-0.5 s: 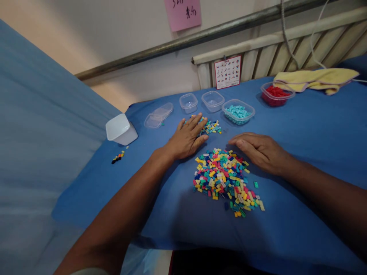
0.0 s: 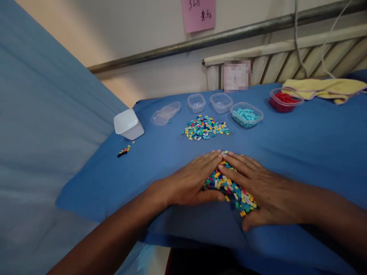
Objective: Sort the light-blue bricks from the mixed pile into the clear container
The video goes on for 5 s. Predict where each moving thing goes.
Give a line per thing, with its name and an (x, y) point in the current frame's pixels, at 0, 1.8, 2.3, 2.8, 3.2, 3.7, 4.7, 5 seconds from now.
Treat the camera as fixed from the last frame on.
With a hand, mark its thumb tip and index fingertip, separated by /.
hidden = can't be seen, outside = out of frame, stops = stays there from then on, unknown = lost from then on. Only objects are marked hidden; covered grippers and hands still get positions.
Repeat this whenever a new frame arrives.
large pile of mixed bricks: (229, 186) (215, 172) stops
light-blue brick: hidden hidden hidden hidden hidden (223, 133) (234, 104) hidden
right hand: (242, 225)/(221, 166) (224, 134)/(219, 131) (224, 135)/(222, 132) (225, 135)/(221, 131) (227, 134)/(222, 132) (227, 136)/(223, 134) (234, 106)/(232, 105) (224, 127)/(219, 129)

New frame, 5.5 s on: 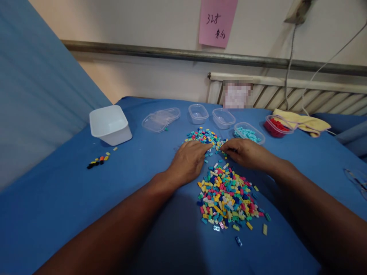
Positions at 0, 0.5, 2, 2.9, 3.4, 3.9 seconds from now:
left hand: (203, 156)/(212, 147) (202, 163)/(216, 152) (191, 155)/(205, 148) (193, 161)/(206, 159) (202, 162)/(205, 161) (188, 142)/(191, 140)
right hand: (228, 152)/(220, 154) (230, 154)/(218, 156) (223, 158)/(209, 154) (222, 158)/(213, 159) (208, 163)/(203, 160) (218, 159)/(212, 163)

